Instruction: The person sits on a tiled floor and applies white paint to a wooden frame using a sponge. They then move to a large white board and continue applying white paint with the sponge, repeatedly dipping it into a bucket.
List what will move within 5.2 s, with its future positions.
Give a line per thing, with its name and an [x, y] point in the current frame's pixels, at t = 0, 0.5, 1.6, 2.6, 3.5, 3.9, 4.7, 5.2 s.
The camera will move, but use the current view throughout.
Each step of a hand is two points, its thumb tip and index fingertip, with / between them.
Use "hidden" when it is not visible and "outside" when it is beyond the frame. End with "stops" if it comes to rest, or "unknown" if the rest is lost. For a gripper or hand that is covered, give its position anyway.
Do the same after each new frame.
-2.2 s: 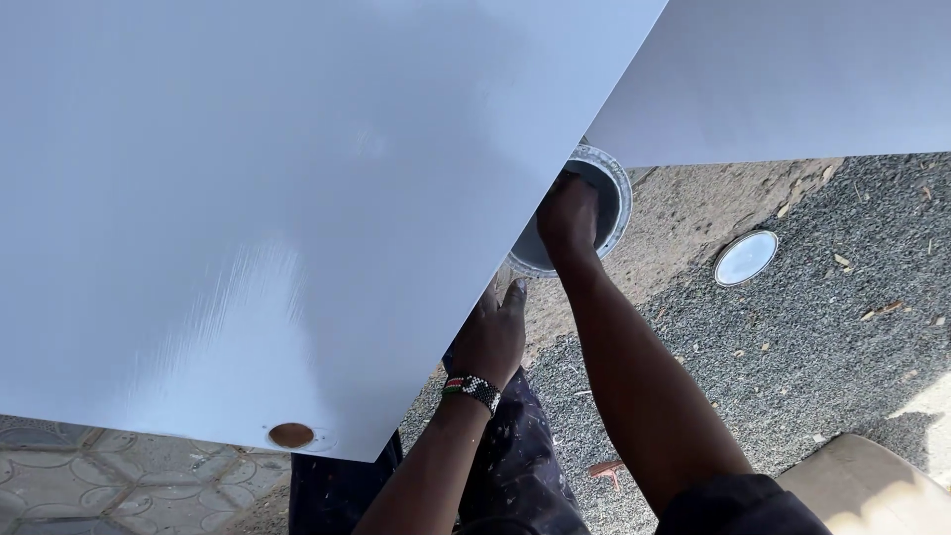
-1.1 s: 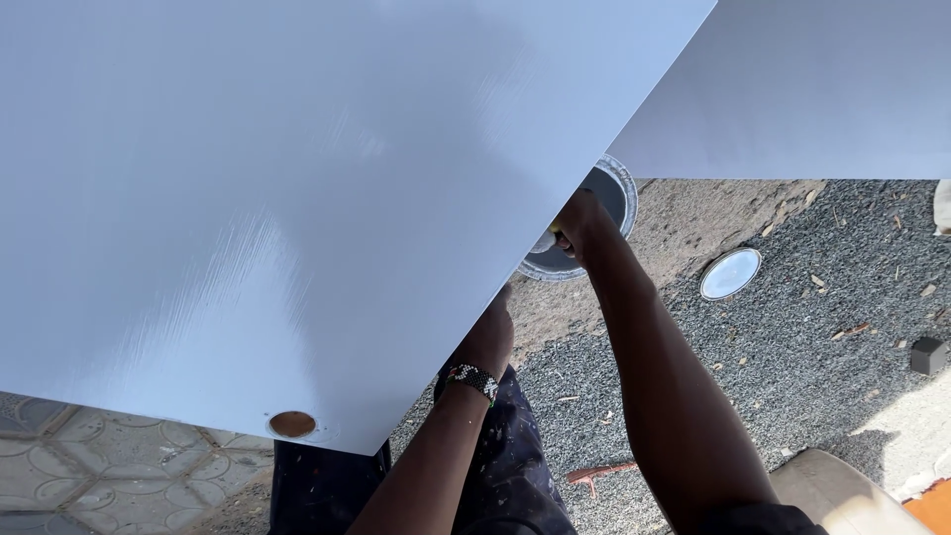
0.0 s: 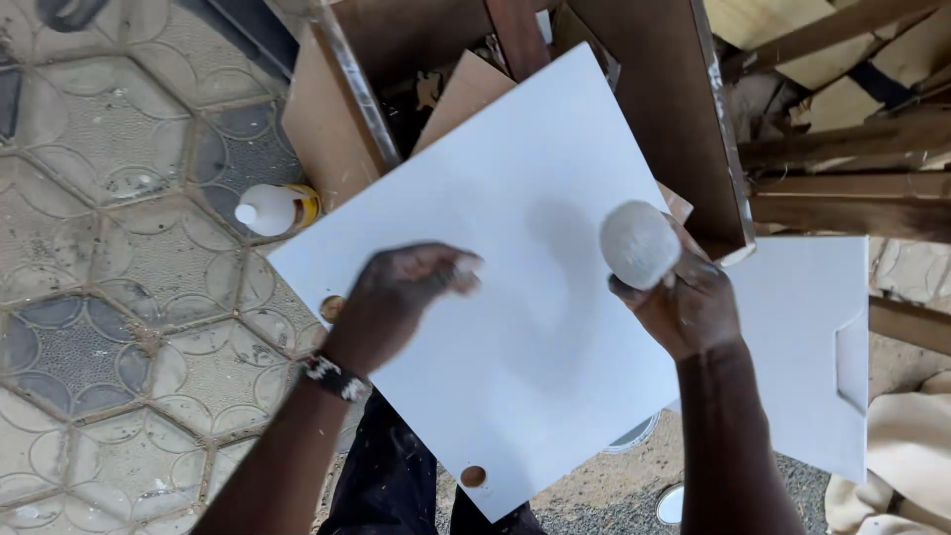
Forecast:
paint-soaked yellow sponge: [640, 245] [474, 148] [400, 207] [639, 25] [657, 37] [196, 320] [676, 464] [603, 393]
left hand: [467, 271]/[481, 265] [363, 103]/[381, 154] [333, 67]/[381, 147] [275, 58]/[371, 151] [253, 81]/[340, 173] [223, 94]/[316, 189] outside [557, 467]/[567, 448]
right hand: [680, 236]/[657, 225] [455, 159]/[459, 137] [403, 205]/[419, 209] [630, 20]/[635, 16] [655, 34]/[663, 17] [207, 313]/[219, 323] [688, 462]/[686, 450] [596, 400]/[597, 394]

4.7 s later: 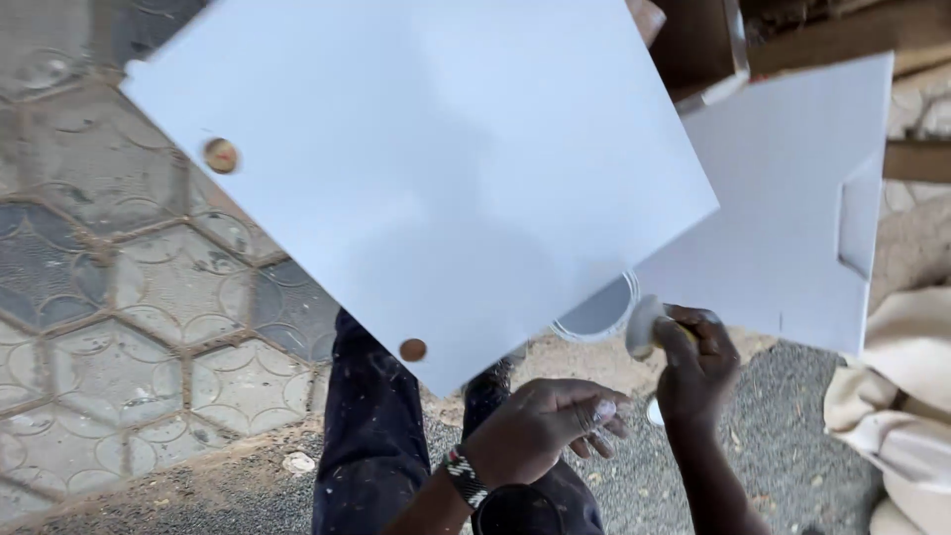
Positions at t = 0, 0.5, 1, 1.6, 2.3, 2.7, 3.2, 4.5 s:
paint-soaked yellow sponge: [646, 327] [588, 289] [582, 302] [576, 317] [595, 327] [639, 322] [580, 304] [766, 185]
left hand: [600, 397]/[625, 397] [534, 359]/[545, 340] [532, 349]/[546, 325] [528, 329]/[539, 314] [522, 319]/[541, 303] [509, 319]/[527, 309] [512, 328]/[521, 318] [350, 405]/[390, 397]
right hand: [659, 323]/[658, 312] [581, 295]/[582, 291] [584, 294]/[580, 304] [584, 301]/[572, 304] [600, 312]/[591, 308] [666, 315]/[648, 291] [568, 310]/[578, 298] [749, 178]/[759, 180]

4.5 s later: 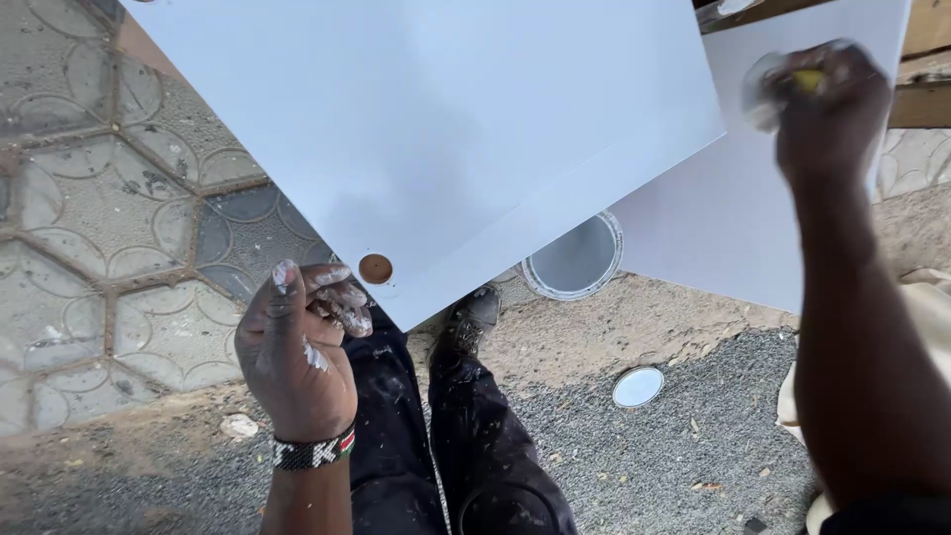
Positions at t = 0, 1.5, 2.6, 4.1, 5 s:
paint-soaked yellow sponge: [779, 89] [441, 255] [565, 292] [540, 269] [544, 129]
left hand: [279, 271]/[334, 278] [246, 176]/[258, 145] [522, 294]/[539, 296] [498, 296]/[494, 283] [266, 182]/[301, 182]
right hand: [761, 82]/[773, 83] [465, 250]/[458, 250] [561, 279]/[564, 288] [560, 236]/[550, 237] [516, 146]/[534, 138]

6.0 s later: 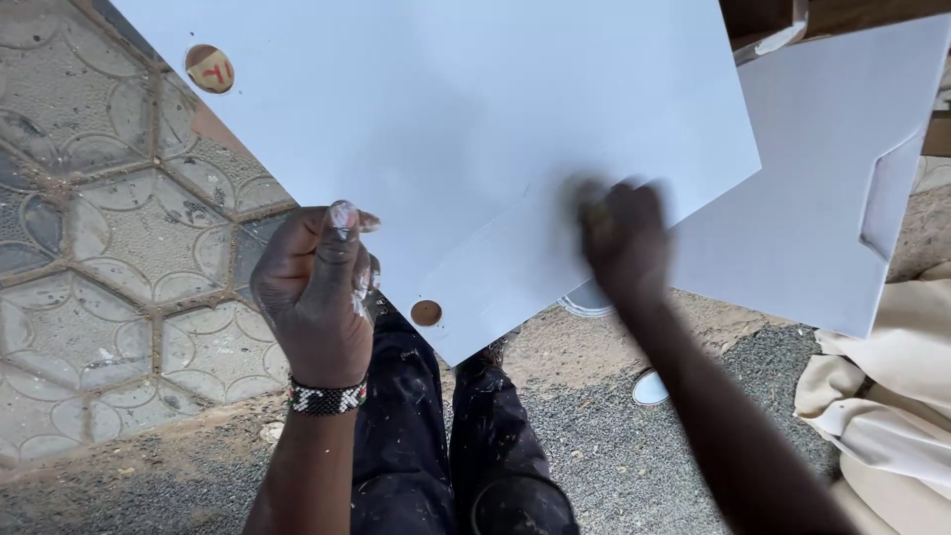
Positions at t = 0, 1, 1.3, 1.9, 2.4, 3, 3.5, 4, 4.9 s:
paint-soaked yellow sponge: [587, 208] [385, 310] [462, 254] [609, 149] [723, 69] [528, 356] [583, 267] [591, 277] [605, 299]
left hand: [340, 211]/[367, 226] [311, 189]/[330, 187] [297, 191]/[322, 189] [322, 191]/[346, 191] [304, 188]/[328, 187] [459, 292]/[473, 287] [573, 356]/[561, 332] [537, 338]/[532, 319] [560, 323]/[556, 302]
right hand: [588, 211]/[593, 214] [376, 343]/[371, 319] unknown

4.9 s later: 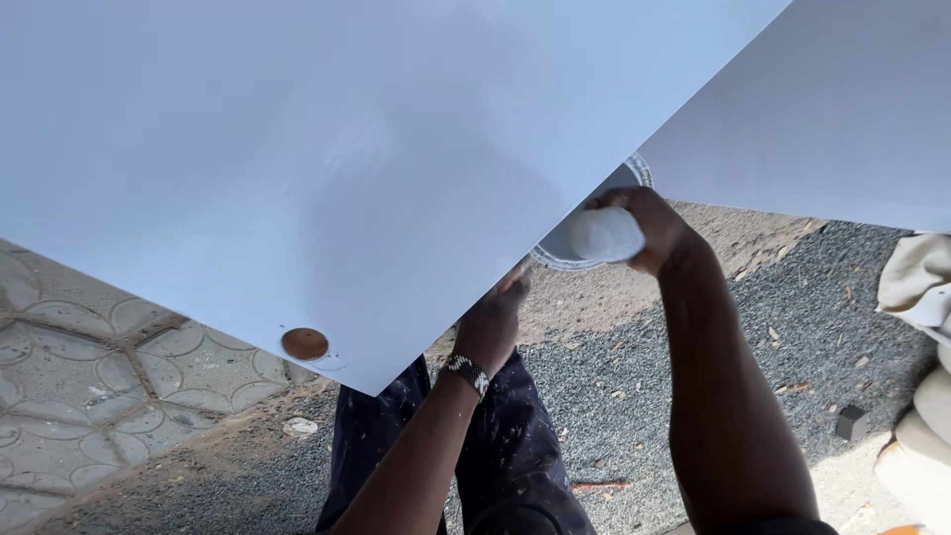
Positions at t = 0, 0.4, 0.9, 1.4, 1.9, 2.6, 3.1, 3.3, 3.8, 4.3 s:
paint-soaked yellow sponge: [606, 235] [529, 119] [300, 188] [422, 123] outside [125, 317] [103, 323] outside [82, 349] [575, 219]
left hand: [534, 289]/[533, 256] [380, 362]/[426, 359] outside outside outside outside outside outside outside [562, 384]/[567, 338]
right hand: [607, 250]/[602, 212] [587, 82]/[549, 67] [320, 253]/[323, 223] [415, 165]/[430, 163] outside [191, 314]/[156, 287] [138, 324]/[155, 316] outside [102, 382]/[93, 338] [564, 226]/[573, 214]

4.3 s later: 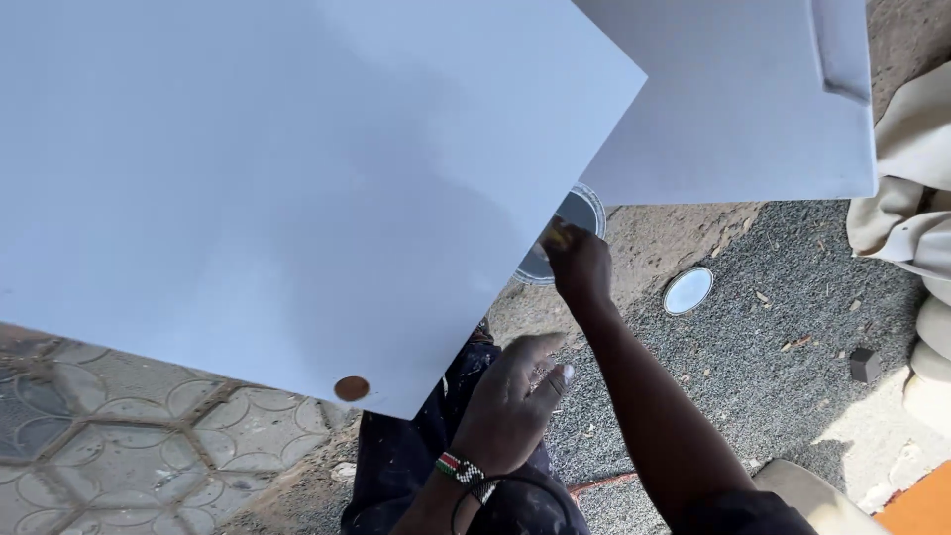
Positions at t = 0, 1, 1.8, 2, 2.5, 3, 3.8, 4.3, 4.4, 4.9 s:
paint-soaked yellow sponge: [553, 238] [534, 243] [539, 258] [594, 260] [389, 148] [250, 318] [447, 2] [323, 201] outside [390, 93]
left hand: [562, 369]/[560, 334] [514, 293]/[508, 278] [510, 306]/[512, 289] [543, 320]/[553, 295] [169, 361]/[221, 364] outside outside outside outside outside
right hand: [544, 245]/[550, 234] [540, 230]/[538, 234] [541, 240]/[531, 243] [585, 262]/[574, 238] [378, 126]/[378, 112] [267, 308]/[272, 311] [423, 33]/[444, 38] [332, 197]/[360, 192] outside [372, 145]/[387, 141]

